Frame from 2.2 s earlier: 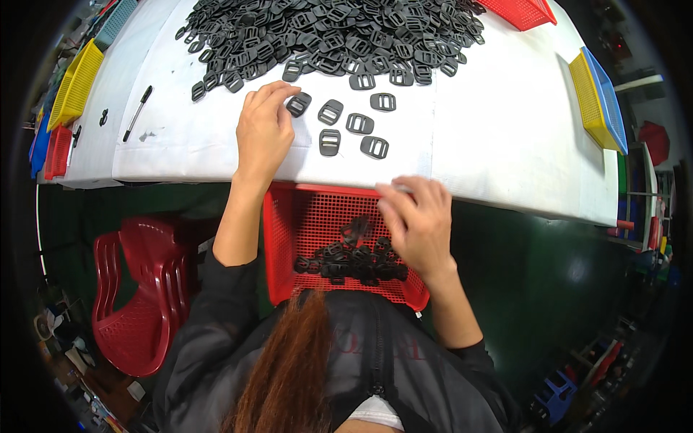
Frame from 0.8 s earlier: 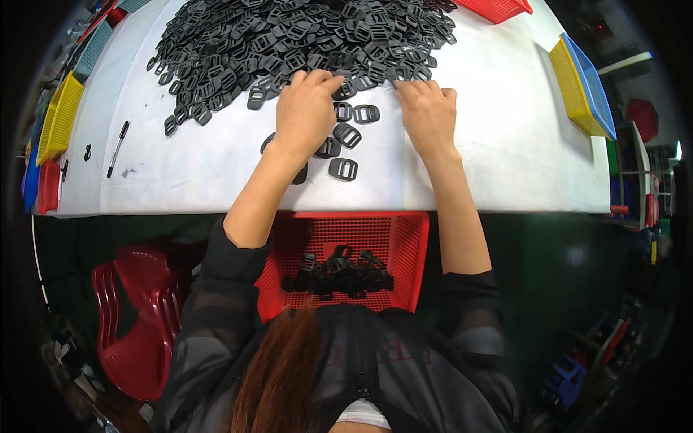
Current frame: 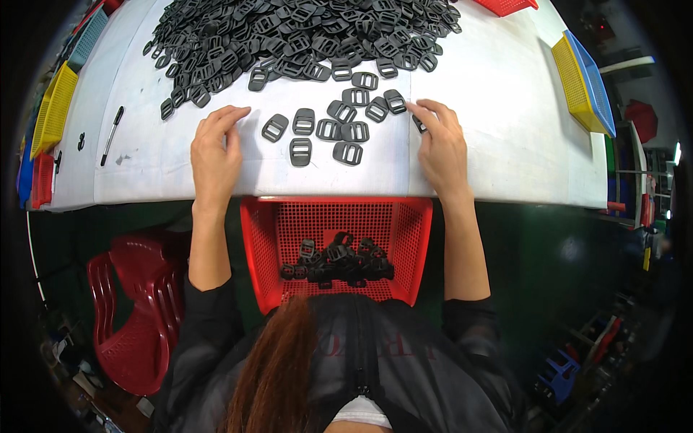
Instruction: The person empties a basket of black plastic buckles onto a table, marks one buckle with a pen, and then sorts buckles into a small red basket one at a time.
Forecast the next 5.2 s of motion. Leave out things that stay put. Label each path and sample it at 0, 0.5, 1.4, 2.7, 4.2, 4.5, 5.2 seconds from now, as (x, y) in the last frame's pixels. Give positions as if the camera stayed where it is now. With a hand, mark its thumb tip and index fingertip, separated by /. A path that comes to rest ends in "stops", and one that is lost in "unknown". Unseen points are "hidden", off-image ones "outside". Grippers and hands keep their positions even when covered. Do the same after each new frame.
black plastic buckle: (328, 130) (328, 130) (329, 148) (326, 128) (320, 134) hidden hidden
black plastic buckle: (355, 132) (355, 132) (347, 162) hidden hidden hidden hidden
left hand: (236, 125)/(249, 108) (290, 147)/(311, 125) (285, 162)/(310, 140) (309, 129)/(297, 124) (304, 135)/(304, 120) (317, 189)/(321, 178) (311, 123)/(312, 87)
right hand: (420, 130)/(406, 103) (371, 163)/(377, 132) (367, 163)/(347, 145) (362, 129)/(364, 113) (353, 115)/(358, 103) (351, 191)/(345, 175) (329, 105)/(333, 81)

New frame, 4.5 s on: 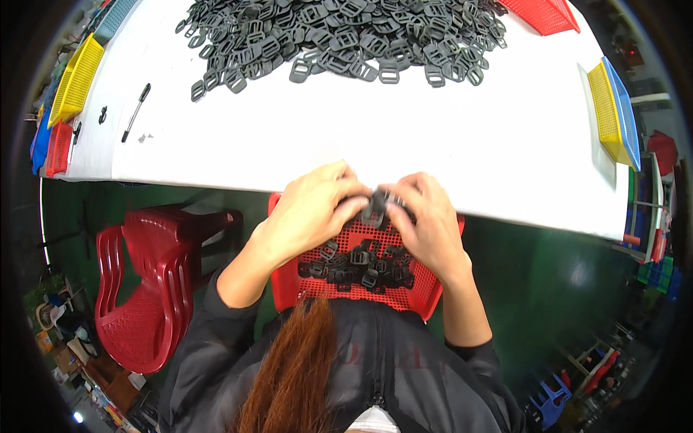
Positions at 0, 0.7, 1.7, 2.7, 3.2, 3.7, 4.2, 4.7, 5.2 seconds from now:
black plastic buckle: hidden hidden (346, 112) (344, 122) (344, 122) (336, 127) hidden hidden hidden
black plastic buckle: hidden hidden (341, 155) (341, 155) (341, 155) (341, 155) (342, 176) hidden hidden
black plastic buckle: hidden hidden hidden (424, 145) (401, 165) (401, 165) (401, 165) hidden hidden
black plastic buckle: hidden hidden hidden (434, 122) (433, 128) (433, 128) (406, 133) hidden hidden
black plastic buckle: hidden hidden hidden (461, 134) (457, 143) (451, 147) hidden hidden hidden
black plastic buckle: hidden hidden hidden (405, 94) (405, 94) (405, 94) (389, 116) hidden hidden
left hand: (360, 195)/(365, 183) (357, 123)/(362, 84) (346, 109)/(345, 99) (421, 146)/(422, 135) (330, 137)/(335, 119) (328, 141)/(331, 122) (359, 120)/(382, 106) (337, 147)/(369, 136) (404, 109)/(407, 66)
right hand: (394, 201)/(389, 183) (377, 106)/(384, 81) (394, 139)/(400, 123) (441, 129)/(442, 115) (453, 150)/(457, 133) (437, 141)/(443, 124) (417, 135)/(400, 111) (461, 162)/(438, 145) (448, 71)/(434, 51)

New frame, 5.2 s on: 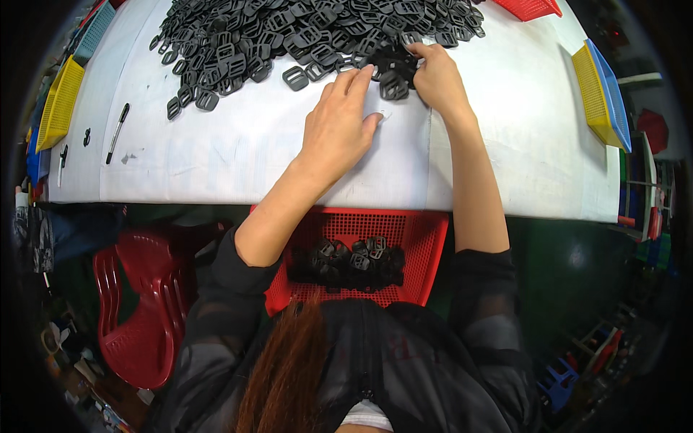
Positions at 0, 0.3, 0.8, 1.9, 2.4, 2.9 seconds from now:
black plastic buckle: hidden (359, 116) (352, 146) (354, 145) (346, 150) hidden
black plastic buckle: hidden hidden (380, 152) (376, 166) (376, 166) (402, 156)
black plastic buckle: hidden hidden (385, 103) (385, 103) (390, 102) (424, 124)
left hand: (372, 114)/(372, 69) (349, 154)/(360, 127) (325, 156)/(335, 135) (324, 143)/(329, 126) (340, 142)/(347, 127) (404, 160)/(407, 137)
right hand: (419, 68)/(403, 48) (411, 124)/(388, 106) (383, 161)/(387, 149) (385, 154)/(386, 142) (394, 115)/(391, 104) (431, 161)/(440, 143)

